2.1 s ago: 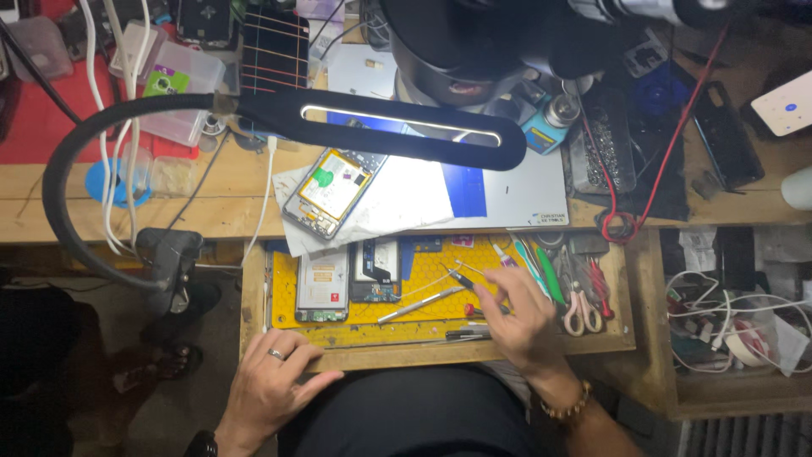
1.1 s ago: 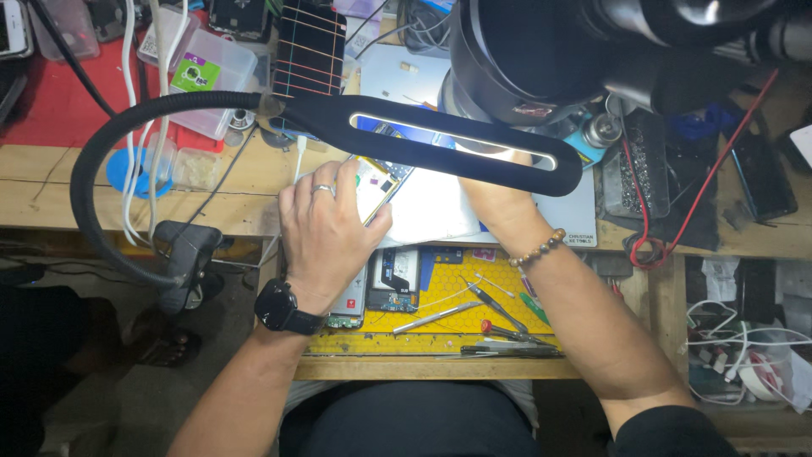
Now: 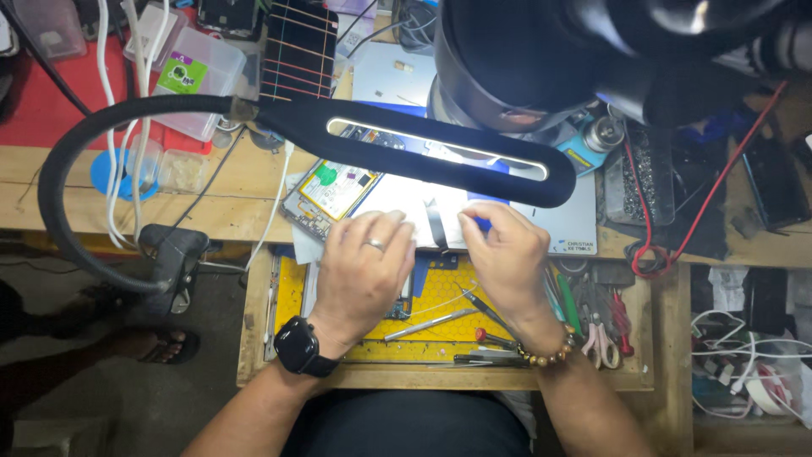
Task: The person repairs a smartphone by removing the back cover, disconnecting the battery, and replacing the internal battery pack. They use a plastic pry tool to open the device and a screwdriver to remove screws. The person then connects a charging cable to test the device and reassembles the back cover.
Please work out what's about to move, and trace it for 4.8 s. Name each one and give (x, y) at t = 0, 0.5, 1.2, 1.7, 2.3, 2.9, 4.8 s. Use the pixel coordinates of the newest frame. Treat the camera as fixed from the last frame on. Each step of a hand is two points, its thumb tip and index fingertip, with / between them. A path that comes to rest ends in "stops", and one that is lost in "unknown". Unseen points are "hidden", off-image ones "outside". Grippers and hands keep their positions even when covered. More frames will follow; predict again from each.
black flex ribbon cable: (435, 223) (429, 229) (427, 227) (432, 246) (428, 294) (423, 297) (399, 298)
left hand: (412, 248)/(411, 222) (423, 254)/(427, 227) (424, 257)/(432, 232) (419, 282)/(430, 256) (418, 271)/(422, 273) (407, 272)/(412, 278) (392, 293)/(389, 275)
right hand: (463, 216)/(467, 207) (496, 212)/(504, 206) (486, 258)/(486, 247) (445, 283)/(437, 272) (444, 328)/(435, 313) (461, 322)/(441, 312) unknown

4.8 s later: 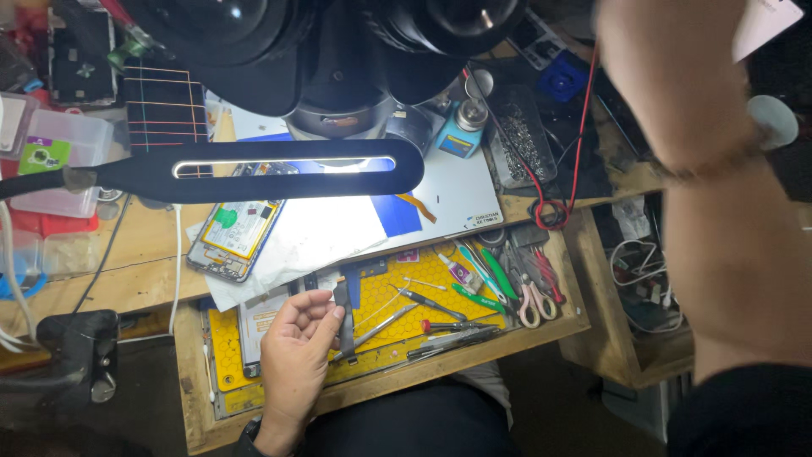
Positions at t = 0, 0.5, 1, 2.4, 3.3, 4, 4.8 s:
opened smartphone with yellow-edged battery: (240, 226) (240, 226) (240, 226) (259, 201) (265, 188) (231, 315) (158, 294)
black flex ribbon cable: (344, 315) (335, 311) (331, 307) hidden hidden (210, 316) (142, 301)
green-handled soldering iron: hidden hidden (638, 260) (374, 227) (385, 223) (388, 224) (378, 222)
left hand: (337, 312)/(331, 295) (331, 306)/(330, 295) (327, 301)/(325, 291) (287, 221)/(240, 184) (296, 199)/(253, 159) (267, 345)/(202, 300) (210, 317)/(121, 280)

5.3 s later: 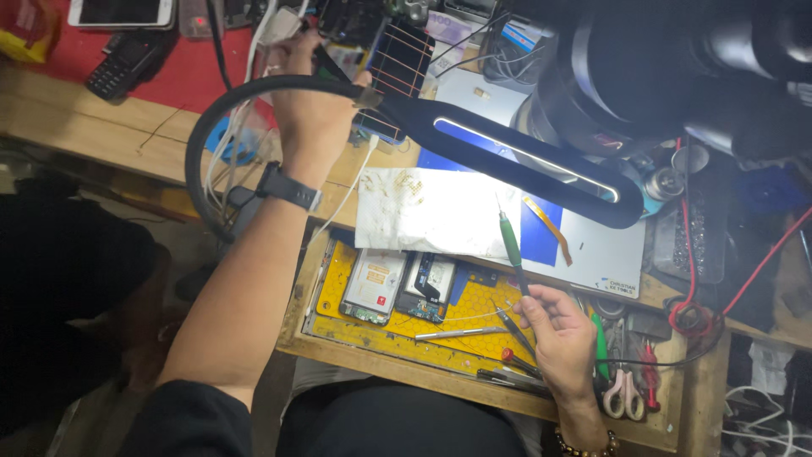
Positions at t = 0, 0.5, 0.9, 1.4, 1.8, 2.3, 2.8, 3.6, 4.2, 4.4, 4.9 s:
opened smartphone with yellow-edged battery: (330, 66) (322, 28) (338, 26) (335, 30) (345, 28) (340, 47) stops
black flex ribbon cable: hidden hidden hidden hidden hidden (398, 188) (444, 231) (449, 229) (446, 227) (450, 220) (454, 214)
green-handled soldering iron: (511, 245) (514, 245) (523, 258) (507, 258) (503, 248) (498, 239) (489, 237) (511, 226) (496, 230) stops
left hand: (365, 80)/(315, 33) (340, 37)/(299, 7) (346, 44)/(314, 5) (347, 41)/outside (357, 31)/outside (399, 184)/(404, 164) (445, 243)/(447, 224) (450, 246)/(450, 233) (449, 244)/(452, 228) (449, 238)/(452, 222) (446, 220)/(456, 211)
right hand: (526, 302)/(525, 290) (532, 303)/(530, 291) (553, 315)/(546, 304) (535, 309)/(527, 299) (525, 300)/(518, 290) (522, 288)/(518, 278) (504, 289)/(513, 268) (537, 271)/(546, 256) (513, 287)/(531, 262) (511, 292)/(532, 264) (539, 307)/(573, 279)

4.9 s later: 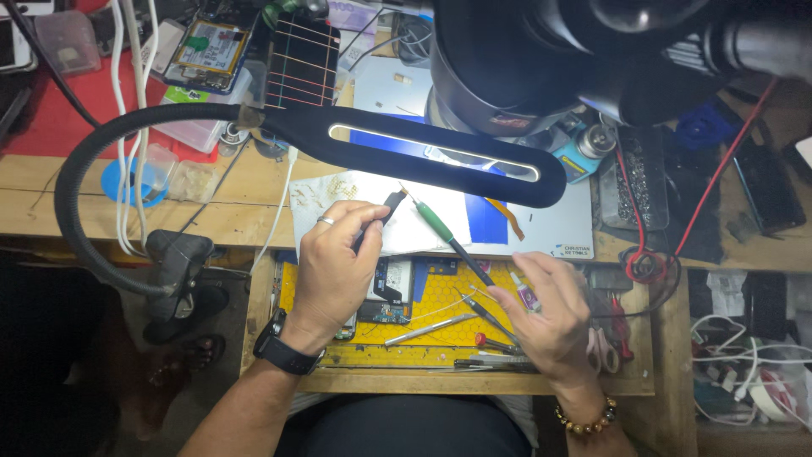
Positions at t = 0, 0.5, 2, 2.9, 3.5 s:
black flex ribbon cable: (383, 213) (377, 228) (380, 268) (363, 312) (364, 305)
left hand: (376, 223)/(384, 210) (385, 241)/(380, 229) (374, 285)/(372, 274) (353, 326)/(353, 317) (354, 319)/(354, 310)
right hand: (492, 288)/(518, 254) (519, 280)/(538, 259) (590, 218)/(588, 215) (766, 191)/(756, 201) (569, 295)/(573, 289)

